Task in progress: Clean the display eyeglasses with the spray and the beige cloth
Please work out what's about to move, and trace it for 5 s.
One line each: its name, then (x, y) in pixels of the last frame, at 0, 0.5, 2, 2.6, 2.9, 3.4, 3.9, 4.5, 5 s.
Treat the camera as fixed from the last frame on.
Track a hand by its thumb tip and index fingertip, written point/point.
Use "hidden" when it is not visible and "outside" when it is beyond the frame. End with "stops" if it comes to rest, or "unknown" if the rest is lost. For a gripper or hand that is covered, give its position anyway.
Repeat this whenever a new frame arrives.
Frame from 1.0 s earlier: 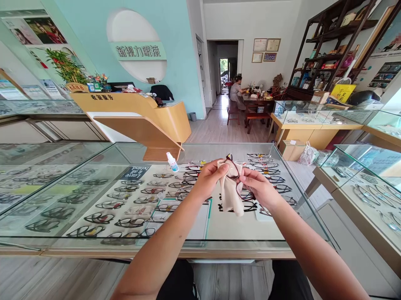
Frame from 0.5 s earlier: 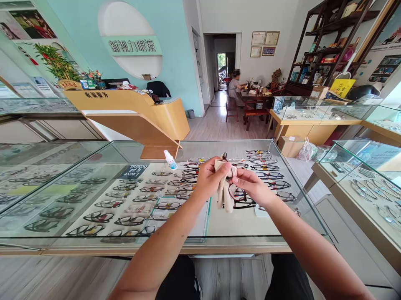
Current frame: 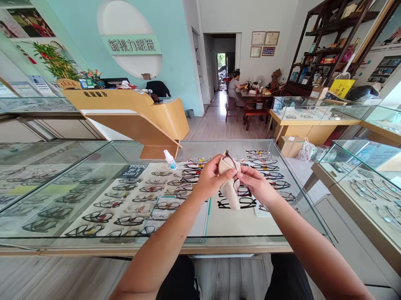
dark red-framed eyeglasses: (233, 170) (233, 169) (237, 162) (240, 162) (242, 162) (241, 163) (245, 158) (240, 166) (230, 112)
beige cleaning cloth: (229, 183) (231, 179) (221, 175) (213, 164) (221, 177) (225, 176) (211, 163) (215, 166) (187, 123)
left hand: (236, 170)/(230, 167) (236, 170)/(231, 167) (214, 152)/(218, 158) (216, 156)/(220, 157) (220, 155)/(226, 155) (221, 155)/(231, 154) (223, 161)/(221, 150) (234, 170)/(224, 150) (224, 123)/(187, 94)
right hand: (237, 174)/(235, 179) (239, 172)/(237, 178) (242, 167)/(240, 174) (246, 163)/(246, 171) (239, 171)/(237, 174) (242, 172)/(238, 173) (251, 160)/(252, 168) (251, 166)/(247, 164) (253, 134)/(268, 105)

